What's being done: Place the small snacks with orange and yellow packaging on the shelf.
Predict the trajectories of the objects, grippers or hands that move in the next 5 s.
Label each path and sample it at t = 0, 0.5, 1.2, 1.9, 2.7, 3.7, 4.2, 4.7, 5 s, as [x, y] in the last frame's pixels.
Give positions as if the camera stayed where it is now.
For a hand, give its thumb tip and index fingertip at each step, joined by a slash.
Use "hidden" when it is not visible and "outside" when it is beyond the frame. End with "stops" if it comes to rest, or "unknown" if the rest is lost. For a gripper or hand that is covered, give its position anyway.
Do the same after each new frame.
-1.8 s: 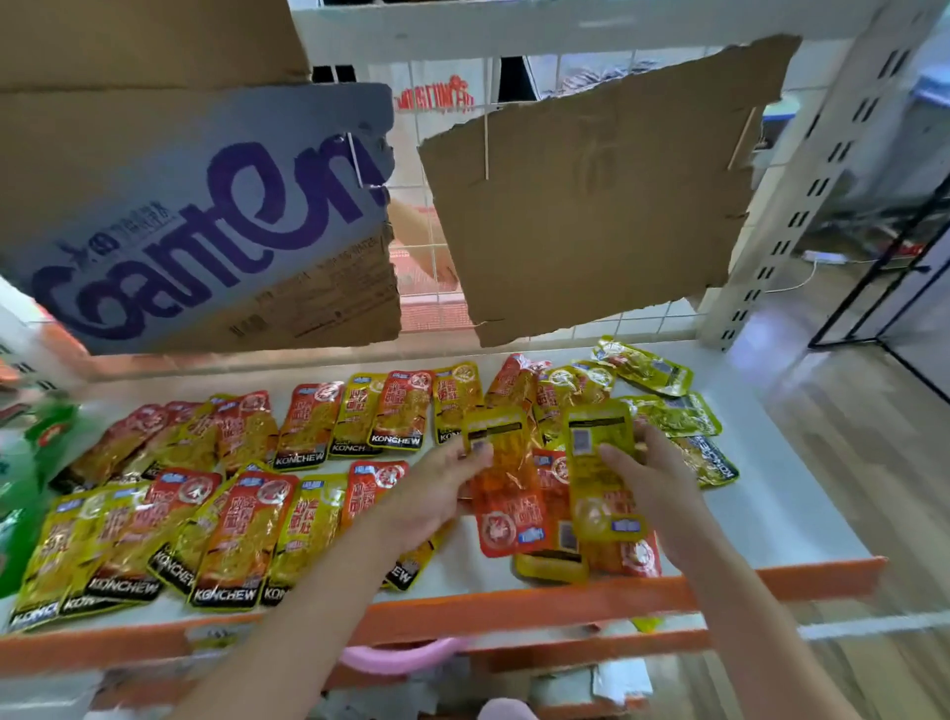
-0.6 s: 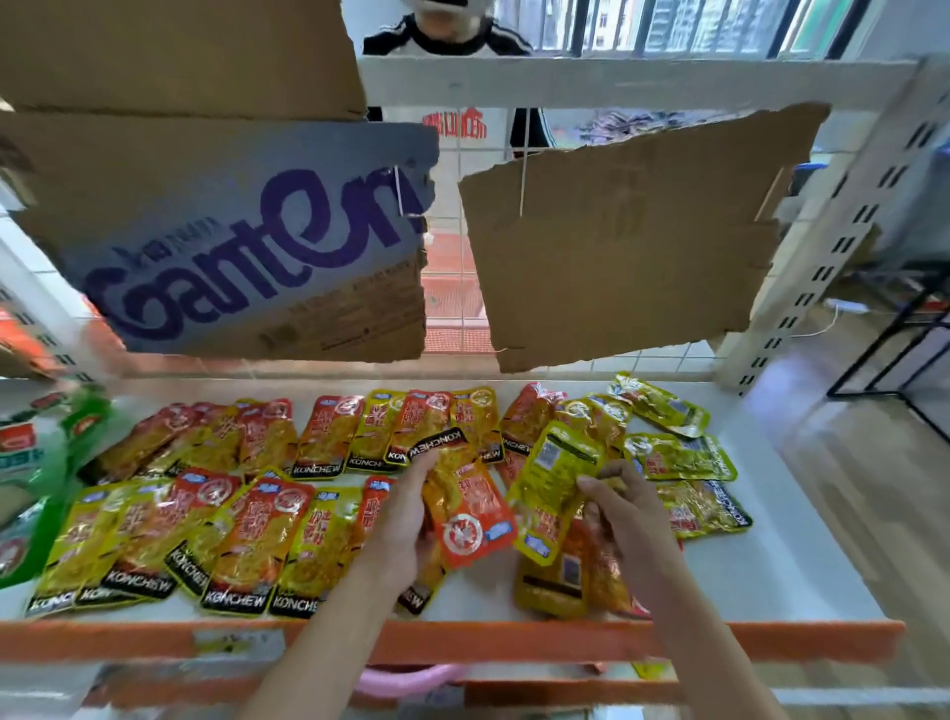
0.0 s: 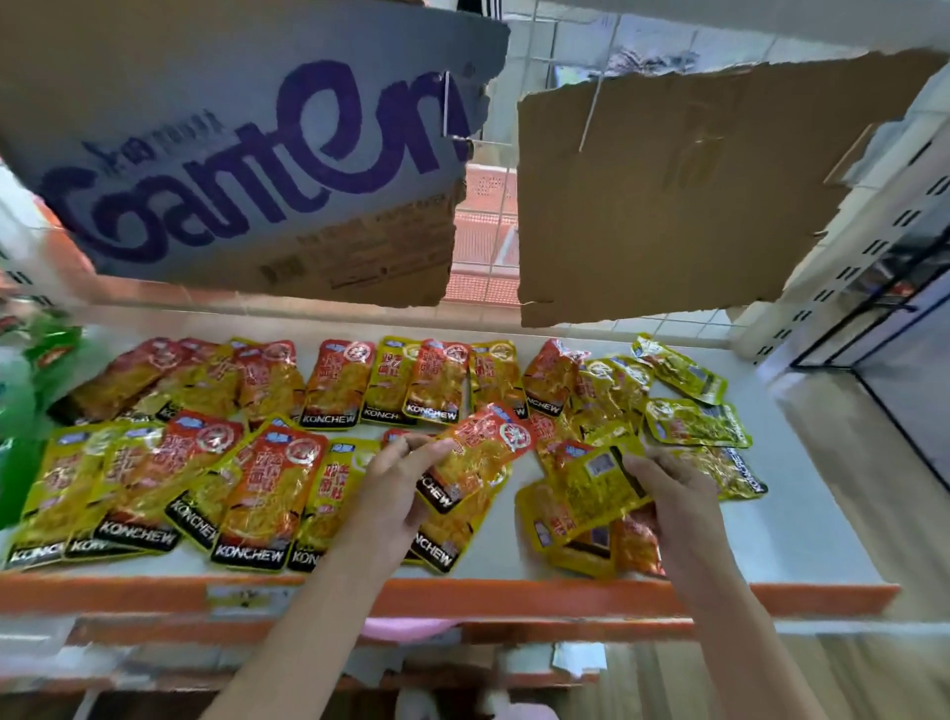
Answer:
orange Konchew snack pouch: [472, 457] [495, 481] [489, 485] stops
yellow Konchew snack pouch: [586, 490] [564, 491] [532, 479] [544, 493] [524, 518] stops
orange Konchew snack pouch: hidden hidden [590, 471] [630, 457] [645, 477] [600, 494] [576, 477] [591, 503] [587, 511]
orange Konchew snack pouch: hidden hidden hidden [662, 550] [662, 550] [647, 504] [640, 486] [635, 496] [642, 517]
left hand: [454, 446]/[443, 444] [502, 499]/[485, 441] [548, 467]/[531, 459] [558, 503]/[556, 460] [639, 555]/[605, 469] [601, 498]/[589, 461] [594, 478]/[590, 465] [610, 501]/[571, 448] [572, 413]/[557, 410]
right hand: [624, 458]/[613, 468] [565, 505]/[581, 515] [566, 550]/[552, 523] [620, 484]/[659, 469] [658, 496]/[662, 481] [643, 484]/[605, 444] [626, 482]/[651, 475] [628, 502]/[652, 472] [629, 412]/[630, 399]

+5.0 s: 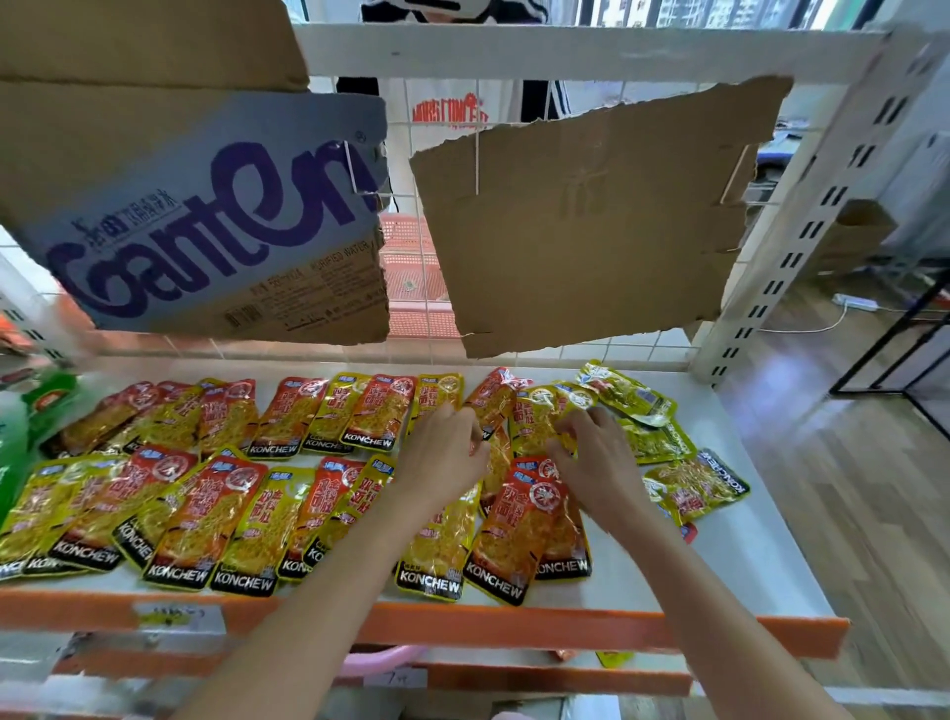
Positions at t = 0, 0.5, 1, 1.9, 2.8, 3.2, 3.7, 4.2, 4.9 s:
yellow Konchew snack pouch: [441, 542] [441, 542] [441, 542] [441, 542] [441, 542] [437, 489] [430, 536] stops
orange Konchew snack pouch: [514, 534] [514, 534] [514, 534] [514, 534] [514, 534] [517, 546] [499, 520] stops
orange Konchew snack pouch: [564, 542] [564, 542] [564, 542] [564, 542] [564, 542] [564, 542] [561, 485] [560, 510] [560, 510]
orange Konchew snack pouch: [491, 398] [504, 387] [520, 385] [476, 398] [463, 398] stops
yellow Konchew snack pouch: [534, 419] [543, 409] [607, 389] [519, 396] stops
orange Konchew snack pouch: [496, 463] [496, 463] [496, 463] [496, 463] [519, 420] [630, 436] [664, 514] [738, 499] [748, 519]
orange Konchew snack pouch: [645, 528] [645, 528] [645, 528] [645, 528] [645, 528] [645, 528] [668, 538] [687, 547] [666, 520]
left hand: [491, 435]/[480, 432] [510, 407]/[473, 367] [502, 363]/[505, 371] [473, 418]/[468, 384] [532, 495]/[469, 402] [557, 519]/[563, 466] [612, 554]/[605, 521] [629, 562]/[655, 496] [633, 529]/[603, 466]
right hand: [549, 432]/[556, 420] [531, 430]/[565, 410] [592, 395]/[596, 382] [524, 417]/[528, 396] [536, 425]/[541, 434] [645, 422]/[652, 431] [670, 487]/[673, 490] [709, 480]/[717, 485] [698, 494]/[693, 495]

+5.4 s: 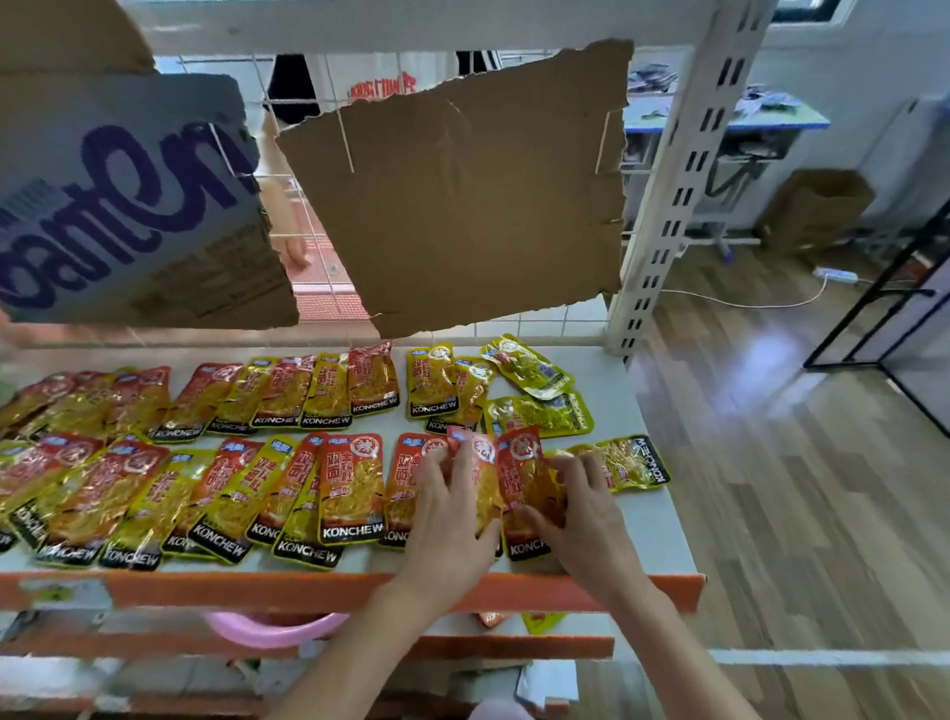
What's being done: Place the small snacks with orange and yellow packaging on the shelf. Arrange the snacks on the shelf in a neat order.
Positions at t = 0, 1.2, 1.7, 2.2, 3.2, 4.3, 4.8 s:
orange Konchew snack pouch: [525, 490] [470, 458] stops
orange Konchew snack pouch: [477, 478] [444, 493] stops
yellow Konchew snack pouch: [617, 465] [610, 401] [532, 394] [588, 381] [586, 482] [582, 489] [582, 489]
yellow Konchew snack pouch: [537, 416] [526, 367] [506, 427] [540, 401] [541, 481] [527, 470] [527, 470]
yellow Konchew snack pouch: [525, 367] [525, 367] [525, 367] [525, 367] [525, 367] [530, 398] [529, 397]
left hand: [504, 503]/[465, 425] [530, 362]/[516, 371] [501, 351]/[512, 365] [519, 362]/[523, 352] [569, 492]/[563, 433] [449, 436]/[455, 411] [352, 515]/[354, 498]
right hand: [520, 506]/[542, 463] [635, 420]/[631, 435] [559, 417]/[554, 423] [597, 414]/[605, 407] [585, 482]/[599, 475] [544, 408]/[561, 388] [426, 501]/[420, 493]

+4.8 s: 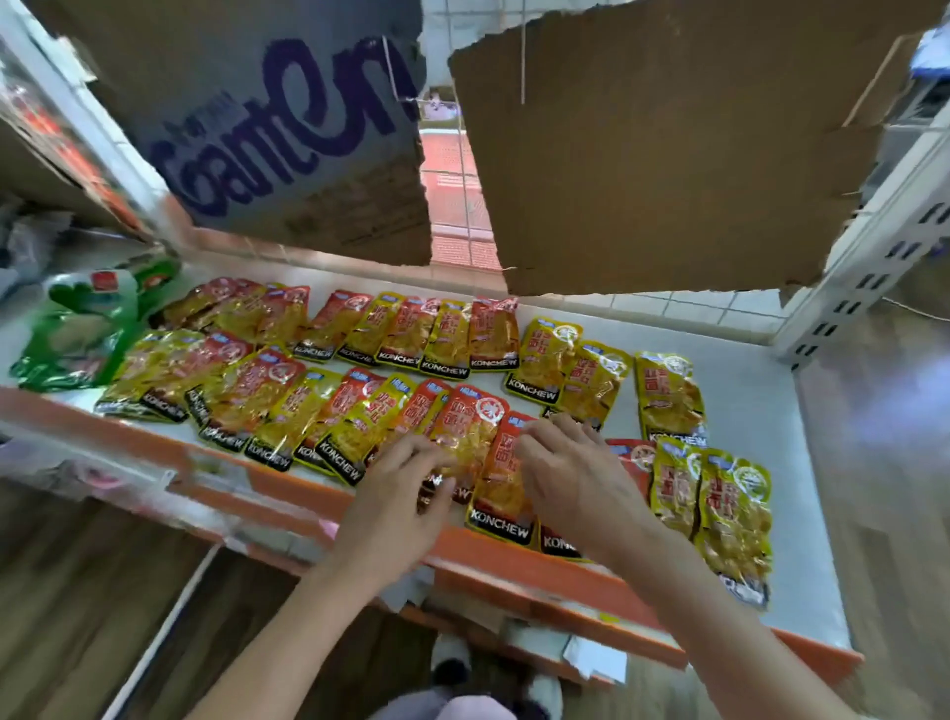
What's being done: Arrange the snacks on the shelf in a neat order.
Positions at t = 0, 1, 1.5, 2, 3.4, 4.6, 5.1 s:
left hand: [456, 477]/[459, 459] outside outside outside outside outside outside
right hand: [531, 480]/[526, 471] outside outside outside outside outside outside

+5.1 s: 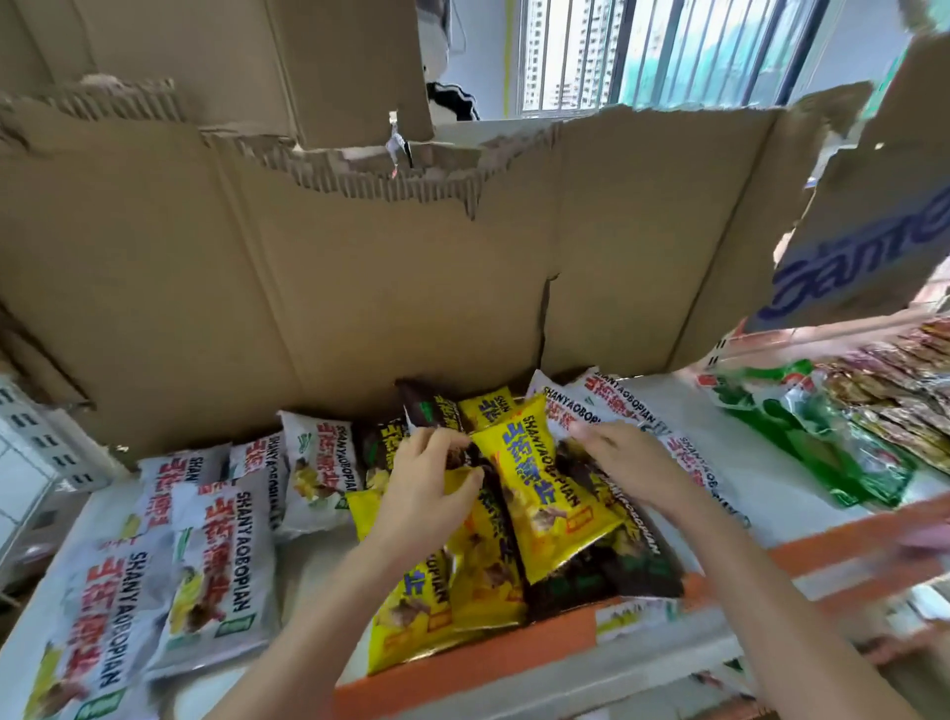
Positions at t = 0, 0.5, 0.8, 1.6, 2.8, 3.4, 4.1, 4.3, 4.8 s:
yellow yam chip bag: [542, 485] [561, 485] [561, 485] [561, 485] [561, 485] [539, 484] [591, 425] [593, 415] [593, 415]
white yam chip bag: [695, 472] [707, 500] [706, 485] [554, 416] [364, 513] [390, 493] stops
white yam chip bag: [561, 408] [567, 403] [570, 403] [498, 437] [304, 571] [351, 537] stops
white yam chip bag: [616, 401] [616, 401] [616, 401] [616, 401] [222, 584] [236, 604] stops
dark brown yam chip bag: [631, 534] [631, 534] [631, 534] [631, 534] [631, 534] [631, 534] [631, 534] [659, 528] [655, 526]
dark brown yam chip bag: [572, 579] [572, 579] [572, 579] [572, 579] [572, 579] [572, 579] [572, 579] [572, 579] [567, 526]
yellow yam chip bag: [482, 557] [482, 557] [482, 557] [482, 557] [482, 557] [489, 551] [502, 538] [529, 531] [563, 506]
left hand: [481, 461]/[472, 437] [620, 413]/[557, 394] [620, 423]/[586, 395] [535, 416]/[505, 386] [300, 561]/[252, 569] [511, 504]/[470, 440] [519, 549]/[491, 471] [538, 506]/[496, 474] [573, 522]/[525, 440]
right hand: [569, 428]/[568, 441] [640, 448]/[666, 408] [667, 444]/[692, 404] [564, 343]/[546, 341] [345, 561]/[354, 468] [514, 509]/[508, 425] [591, 432]/[605, 385] [587, 469]/[611, 418] [608, 474]/[637, 427]

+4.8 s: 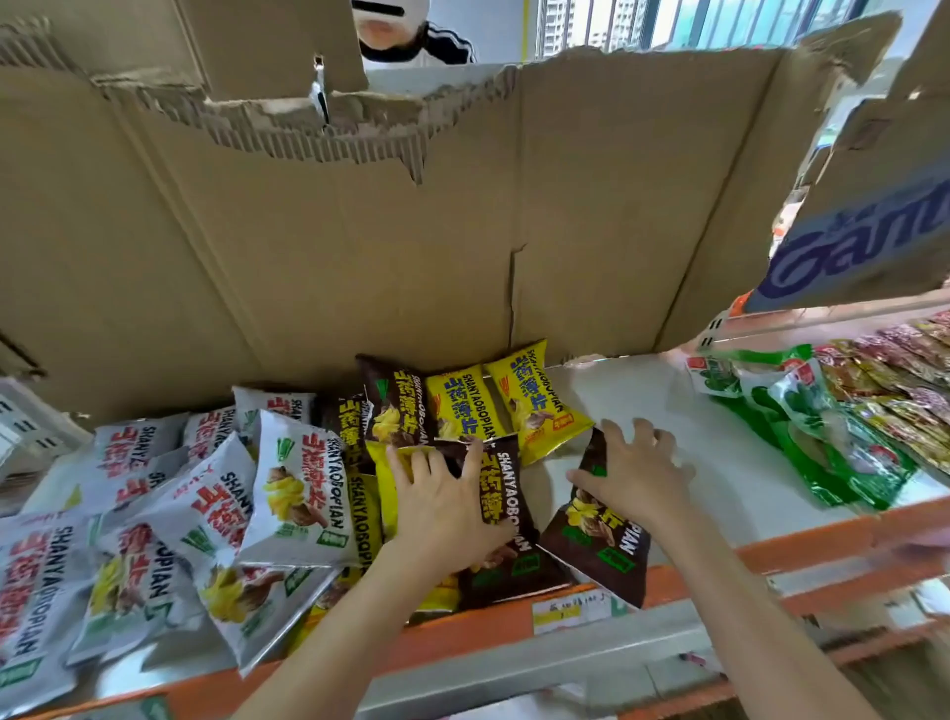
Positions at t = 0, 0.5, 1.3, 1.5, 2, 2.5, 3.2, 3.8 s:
white yam chip bag: [300, 491] [300, 491] [300, 491] [300, 491] [300, 491] [300, 491] [300, 491] [148, 491]
white yam chip bag: [223, 546] [223, 546] [223, 546] [223, 546] [223, 546] [223, 546] [223, 546] [253, 586]
dark brown yam chip bag: [603, 523] [611, 408] [602, 395] stops
dark brown yam chip bag: [502, 520] [511, 520] [666, 384] stops
dark brown yam chip bag: [393, 402] [393, 402] [399, 393] [400, 396] [566, 365] [684, 466] [655, 492] [655, 492]
dark brown yam chip bag: [346, 428] [346, 428] [342, 418] [342, 416] [339, 410] [431, 373] [636, 384] hidden
left hand: [517, 513]/[475, 425] [516, 520]/[516, 445] [429, 434]/[385, 383] [401, 427]/[361, 361] [412, 415]/[370, 391] [447, 393]/[439, 321] [535, 473]/[515, 417] [170, 473]/[114, 418]
right hand: [564, 464]/[603, 414] [608, 419]/[619, 372] [534, 388]/[538, 356] [459, 423]/[463, 406] [544, 394]/[570, 366] [684, 443]/[707, 415] [627, 422]/[632, 377] [256, 537]/[292, 462]

